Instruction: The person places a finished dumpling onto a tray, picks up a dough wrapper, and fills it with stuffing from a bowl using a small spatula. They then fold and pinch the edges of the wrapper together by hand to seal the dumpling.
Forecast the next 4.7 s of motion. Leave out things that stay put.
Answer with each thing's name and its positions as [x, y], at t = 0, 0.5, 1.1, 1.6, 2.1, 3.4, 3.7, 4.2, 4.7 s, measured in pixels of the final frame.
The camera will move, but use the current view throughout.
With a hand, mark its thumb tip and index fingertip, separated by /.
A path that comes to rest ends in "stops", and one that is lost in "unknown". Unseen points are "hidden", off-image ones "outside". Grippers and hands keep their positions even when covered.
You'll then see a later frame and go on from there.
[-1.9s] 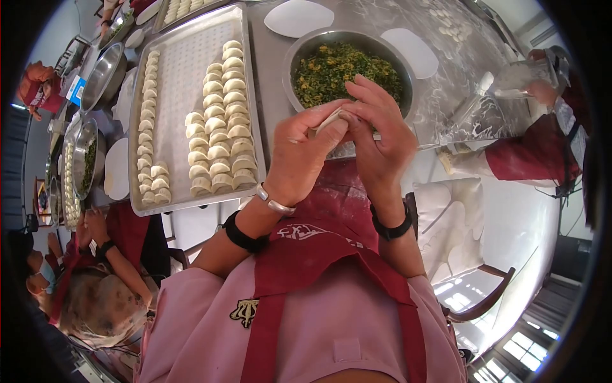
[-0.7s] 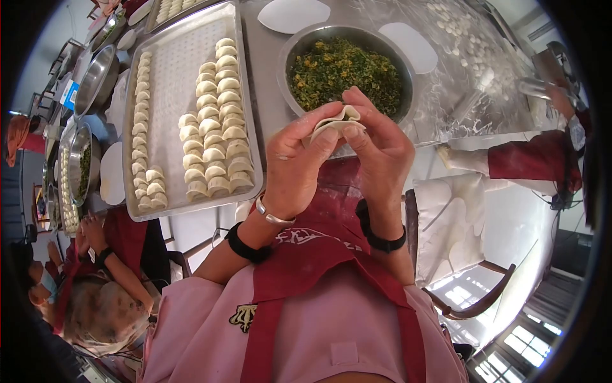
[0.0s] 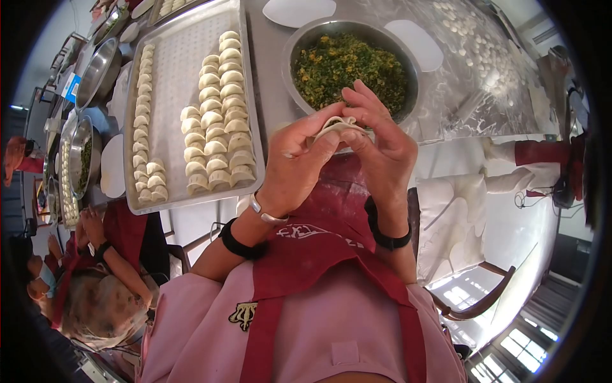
crescent dumpling: [340, 128] [327, 134] [333, 138] [336, 144] [339, 155] [326, 166] [329, 159] [333, 163] [332, 166]
left hand: [337, 132]/[344, 109] [329, 141]/[339, 104] [336, 150]/[333, 112] [334, 155]/[339, 122] [330, 159]/[337, 127] [332, 177]/[334, 143] [330, 169]/[332, 136] [315, 161]/[336, 133] [319, 173]/[337, 132]
right hand: [343, 133]/[346, 113] [343, 137]/[342, 119] [345, 140]/[348, 131] [339, 150]/[338, 132] [335, 154]/[336, 141] [323, 173]/[325, 145] [330, 159]/[332, 129] [330, 163]/[334, 126] [340, 158]/[346, 145]

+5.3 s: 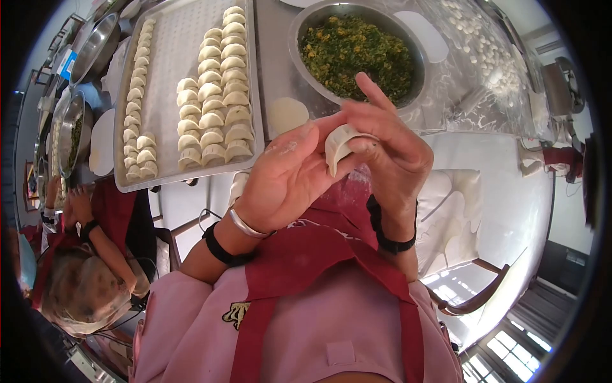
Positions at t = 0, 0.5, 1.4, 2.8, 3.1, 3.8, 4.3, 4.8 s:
crescent dumpling: [341, 145] [329, 164] [332, 143] [343, 159] [342, 160] [363, 148] [355, 161] [350, 162]
left hand: [304, 120]/[353, 113] [305, 117]/[356, 129] [331, 155]/[337, 121] [335, 163]/[344, 132] [333, 160]/[344, 140] [352, 147]/[361, 126] [354, 158]/[363, 141] [346, 164]/[353, 138]
right hand: [346, 145]/[351, 119] [338, 170]/[336, 151] [330, 143]/[334, 127] [343, 156]/[348, 116] [432, 124]/[446, 112] [441, 110]/[438, 98] [344, 145]/[348, 128] [336, 154]/[339, 132]

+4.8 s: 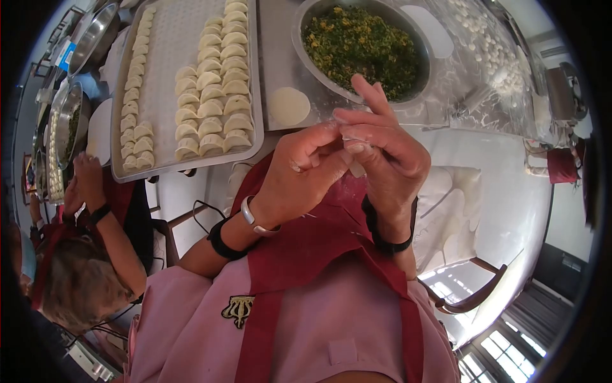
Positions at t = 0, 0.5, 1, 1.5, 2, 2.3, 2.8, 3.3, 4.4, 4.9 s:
crescent dumpling: [354, 155] [341, 137] [333, 138] [329, 143] [337, 137] [323, 144] [182, 39] [211, 11] stops
round dough wrapper: [289, 106] [289, 106] [289, 106] [289, 106] [289, 106] [289, 106] [289, 106] [289, 106] [282, 107] [301, 144]
left hand: [349, 157]/[357, 131] [349, 156]/[354, 111] [314, 112]/[347, 106] [321, 114]/[349, 108] [326, 108]/[354, 111] [324, 121]/[344, 112] [187, 39]/[194, 29] [206, 9]/[211, 3] [205, 2]/outside [281, 129]/[308, 134]
right hand: [340, 147]/[344, 123] [336, 147]/[342, 113] [334, 142]/[333, 109] [330, 131]/[326, 108] [344, 126]/[344, 92] [332, 129]/[335, 94] [363, 147]/[358, 131] [363, 142]/[359, 136] [295, 124]/[284, 95] [302, 149]/[299, 127]

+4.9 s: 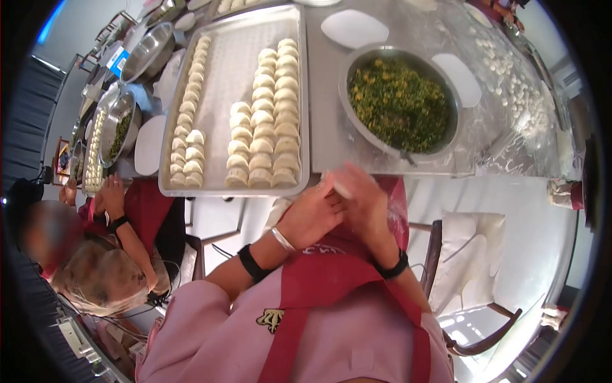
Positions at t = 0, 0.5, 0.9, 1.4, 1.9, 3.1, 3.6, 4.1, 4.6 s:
round dough wrapper: [340, 188] [353, 177] [354, 145] [350, 135] [347, 130] [369, 110] [370, 122] [372, 121] [383, 111]
small metal spatula: [408, 158] [408, 158] [416, 141] [411, 120] [402, 112] [413, 121] [413, 128] [416, 126] [409, 129]
left hand: [326, 174]/[348, 180] [356, 165]/[368, 167] [352, 132]/[365, 133] [341, 119]/[357, 120] [336, 112]/[351, 113] [353, 84]/[374, 87] [351, 98]/[376, 103] [345, 94]/[377, 99] [342, 83]/[390, 89]
right hand: [342, 192]/[341, 173] [417, 172]/[431, 145] [412, 137]/[414, 129] [420, 117]/[419, 116] [413, 110]/[410, 108] [444, 124]/[436, 118] [440, 126]/[434, 122] [442, 129]/[436, 124] [434, 138]/[425, 131]

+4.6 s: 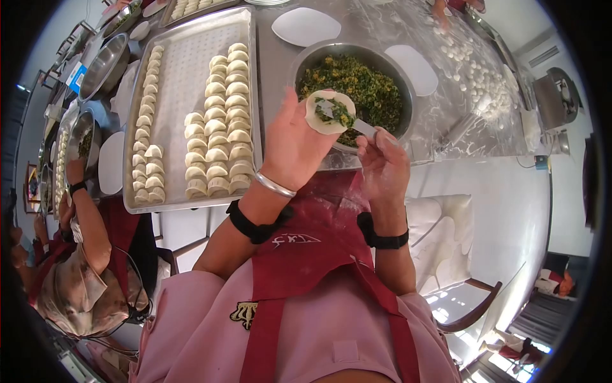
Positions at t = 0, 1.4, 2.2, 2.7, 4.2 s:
round dough wrapper: [330, 112] [322, 127] [318, 134] [339, 148] [332, 147]
small metal spatula: [360, 125] [370, 142] hidden hidden hidden
left hand: [287, 89]/[335, 90] [287, 100]/[328, 104] [288, 112]/[323, 113] [314, 123]/[347, 123] [334, 158]/[335, 132]
right hand: [384, 134]/[376, 127] [409, 152]/[399, 143] [373, 154]/[373, 144] [350, 164]/[353, 152] [344, 151]/[352, 135]

